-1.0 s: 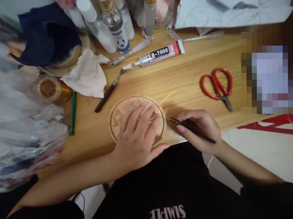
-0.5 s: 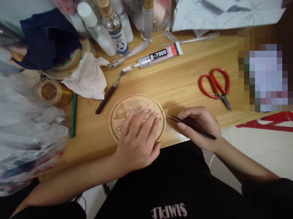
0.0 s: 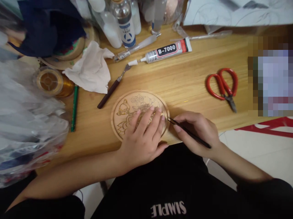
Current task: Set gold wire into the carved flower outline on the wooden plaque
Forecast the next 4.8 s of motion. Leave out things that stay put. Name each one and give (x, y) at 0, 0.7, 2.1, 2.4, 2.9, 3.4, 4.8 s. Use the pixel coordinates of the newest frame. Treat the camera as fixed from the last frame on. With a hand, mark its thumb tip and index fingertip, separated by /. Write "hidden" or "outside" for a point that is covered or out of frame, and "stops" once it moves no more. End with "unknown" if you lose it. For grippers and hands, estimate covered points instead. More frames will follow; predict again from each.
black tweezers: (190, 133) (186, 131) (198, 139) (197, 141) (191, 135) (188, 133) (177, 127)
piece of gold wire: (160, 111) hidden (168, 105) (170, 106) (169, 106) (169, 109) (164, 106)
round carved wooden plaque: (140, 117) (141, 116) (140, 116) (140, 116) (140, 115) (140, 115) (140, 111)
left hand: (167, 141)/(164, 118) (170, 144)/(163, 118) (160, 135)/(163, 120) (158, 129)/(162, 120) (163, 137)/(163, 122) (162, 139)/(161, 122) (158, 135)/(160, 122)
right hand: (176, 128)/(176, 121) (174, 125)/(168, 127) (183, 134)/(187, 127) (183, 135)/(188, 129) (176, 130)/(179, 125) (174, 128)/(172, 125) (173, 131)/(172, 137)

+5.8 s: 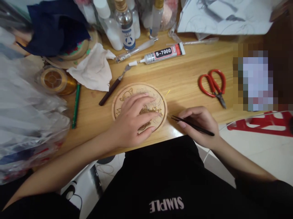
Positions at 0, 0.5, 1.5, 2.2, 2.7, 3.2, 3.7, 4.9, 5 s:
black tweezers: (192, 125) (186, 124) (183, 124) (182, 122) (181, 122) (180, 122) (178, 118) (178, 115) (178, 115)
piece of gold wire: (164, 100) (165, 99) (162, 108) (161, 106) (163, 102) (162, 101) (160, 100) (156, 103) (156, 103)
left hand: (153, 124)/(158, 116) (163, 138)/(162, 116) (160, 131)/(161, 118) stops
right hand: (179, 124)/(183, 119) (173, 125)/(174, 115) (171, 124)/(169, 118) (171, 123)/(167, 118) (171, 122)/(168, 118) (170, 122)/(167, 118) (170, 121)/(166, 118) (171, 118)/(165, 118) (170, 118)/(165, 117)

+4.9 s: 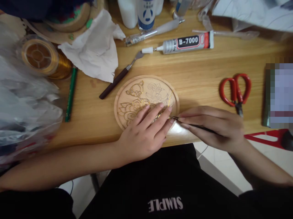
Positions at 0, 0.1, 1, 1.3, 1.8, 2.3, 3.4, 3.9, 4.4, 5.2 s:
black tweezers: (195, 125) (195, 125) (198, 123) (199, 125) (197, 130) (196, 131) (198, 130) (195, 127) (194, 127) (210, 119)
piece of gold wire: (168, 105) (168, 105) (167, 104) (167, 103) (166, 105) (165, 105) (164, 103) (162, 105) (161, 110) (160, 107)
right hand: (184, 126)/(179, 126) (183, 126)/(179, 125) (187, 126)/(183, 124) (186, 127)/(183, 124) (183, 129)/(182, 127) (183, 130)/(180, 129) (181, 126)/(179, 125) (180, 127)/(177, 125) (181, 127)/(179, 124) (198, 114)/(192, 110)

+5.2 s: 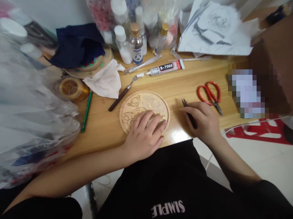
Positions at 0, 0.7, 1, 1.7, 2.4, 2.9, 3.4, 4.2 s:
black tweezers: (189, 114) (186, 107) stops
red-handled scissors: (211, 97) (210, 99) (258, 94) (188, 125) (184, 124) (181, 124) (178, 119) (171, 110)
right hand: (185, 114)/(179, 111) (203, 94)/(211, 95) (248, 89)/(252, 84) (209, 125)/(193, 122) (202, 124)/(184, 123) (191, 121)/(183, 121) (189, 116)/(169, 112) (184, 99)/(165, 108)

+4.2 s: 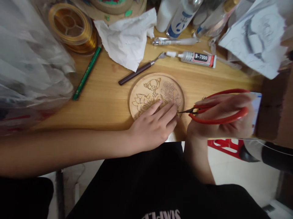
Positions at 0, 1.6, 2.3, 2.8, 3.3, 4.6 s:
black tweezers: (202, 108) (202, 108) (204, 111) (231, 134) (205, 125) (198, 129)
red-handled scissors: (214, 108) (253, 98) (226, 103) stops
right hand: (245, 100)/(199, 103) (271, 68)/(238, 94) (204, 108)/(205, 95) (206, 130)/(209, 119) (188, 125)/(193, 117) (185, 123)/(186, 119)

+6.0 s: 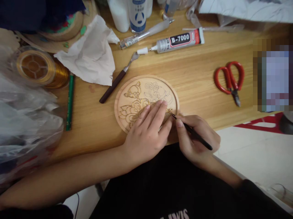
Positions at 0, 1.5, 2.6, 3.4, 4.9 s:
black tweezers: (192, 131) (192, 131) (214, 118) (202, 120) (200, 119)
right hand: (177, 124)/(176, 120) (187, 127)/(173, 124) (192, 116)/(192, 110) (185, 120)/(182, 114) (183, 121)/(180, 116)

